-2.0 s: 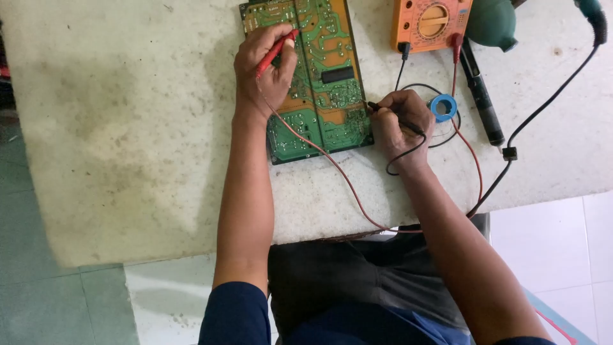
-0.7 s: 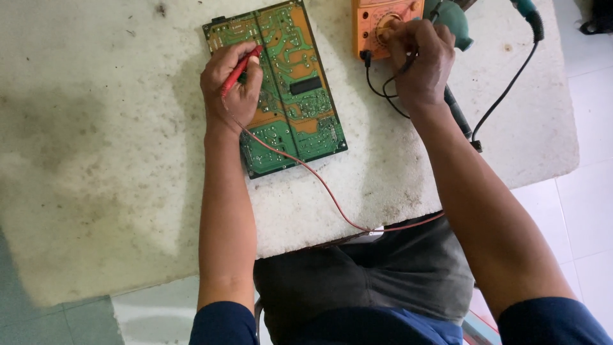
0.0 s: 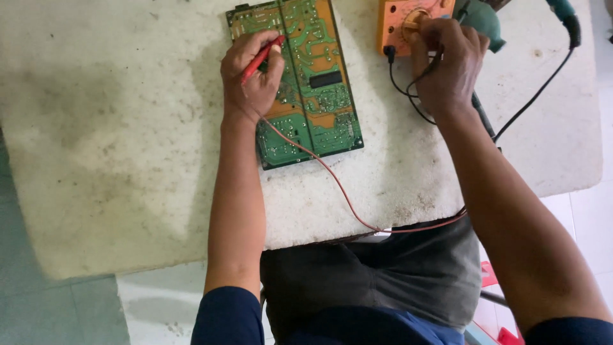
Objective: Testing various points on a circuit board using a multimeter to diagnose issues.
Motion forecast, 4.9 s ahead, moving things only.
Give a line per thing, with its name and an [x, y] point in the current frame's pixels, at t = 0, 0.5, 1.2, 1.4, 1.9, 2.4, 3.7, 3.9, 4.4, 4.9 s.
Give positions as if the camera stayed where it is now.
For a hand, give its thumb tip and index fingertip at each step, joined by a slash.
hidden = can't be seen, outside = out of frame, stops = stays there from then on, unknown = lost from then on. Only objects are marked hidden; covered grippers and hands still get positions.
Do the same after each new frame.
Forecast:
black multimeter probe: [437, 58] [407, 108] [384, 112] [384, 112] [382, 110] [382, 110] stops
right hand: [416, 33]/[425, 35] [397, 101]/[389, 94] [371, 111]/[370, 105] [367, 110]/[368, 105] [364, 108]/[365, 102] [364, 109]/[365, 103] [362, 111]/[363, 105] stops

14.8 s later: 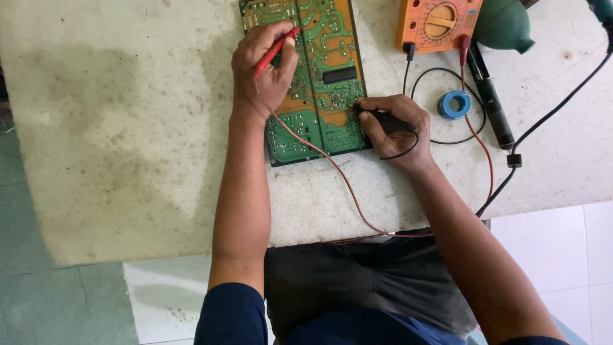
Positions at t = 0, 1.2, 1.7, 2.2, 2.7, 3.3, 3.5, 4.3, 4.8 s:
black multimeter probe: [382, 117] [381, 118] [379, 120] [378, 119] [376, 120] [374, 120] [374, 120] [374, 124] [370, 124]
right hand: [365, 113]/[361, 105] [360, 115]/[360, 108] [357, 117]/[357, 108] [357, 116]/[356, 107] [355, 119]/[355, 106] [354, 119]/[355, 106] [355, 119]/[354, 107] [353, 122]/[355, 110] [350, 125]/[350, 112]

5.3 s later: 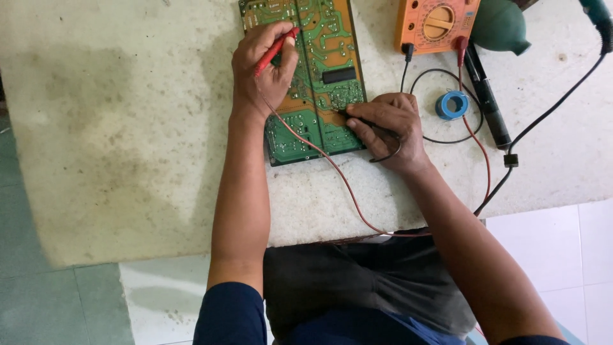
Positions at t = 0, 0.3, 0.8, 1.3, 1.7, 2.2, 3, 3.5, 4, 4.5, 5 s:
black multimeter probe: [370, 124] [369, 124] [369, 123] [369, 123] [369, 122] [369, 122] [370, 122] [407, 97] [401, 87] stops
right hand: [350, 122]/[349, 110] [349, 122]/[349, 109] [349, 122]/[349, 109] [350, 121]/[350, 109] [350, 121]/[350, 109] [349, 121]/[350, 108] [350, 122]/[350, 108] [407, 89]/[400, 87] [389, 87]/[389, 83] stops

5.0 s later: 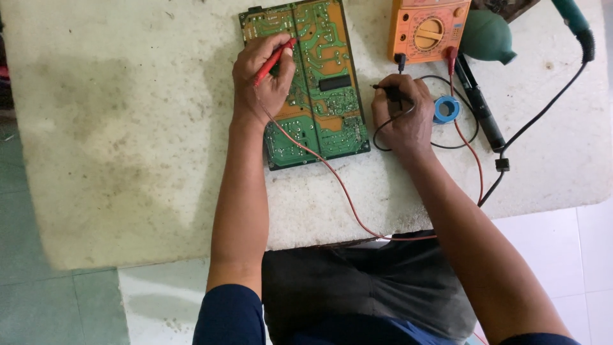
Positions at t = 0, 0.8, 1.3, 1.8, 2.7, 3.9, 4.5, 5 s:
red multimeter probe: [272, 60] [272, 61] [273, 61] [273, 60] [354, 120] [494, 131] [428, 127] [392, 160]
black multimeter probe: [393, 92] [393, 92] [393, 92] [393, 91] [382, 109] [262, 46] [266, 50] [200, 40]
left hand: [286, 49]/[291, 40] [286, 49]/[291, 41] [286, 49]/[291, 41] [287, 49]/[290, 41] [378, 117]/[380, 102] [269, 45]/[271, 39] [282, 46]/[279, 36] [206, 33]/[204, 30]
right hand: [381, 93]/[382, 90] [381, 92]/[382, 88] [381, 93]/[382, 88] [381, 92]/[382, 88] [368, 112]/[378, 81] [477, 108]/[469, 93] [405, 113]/[398, 98] [367, 143]/[362, 128]

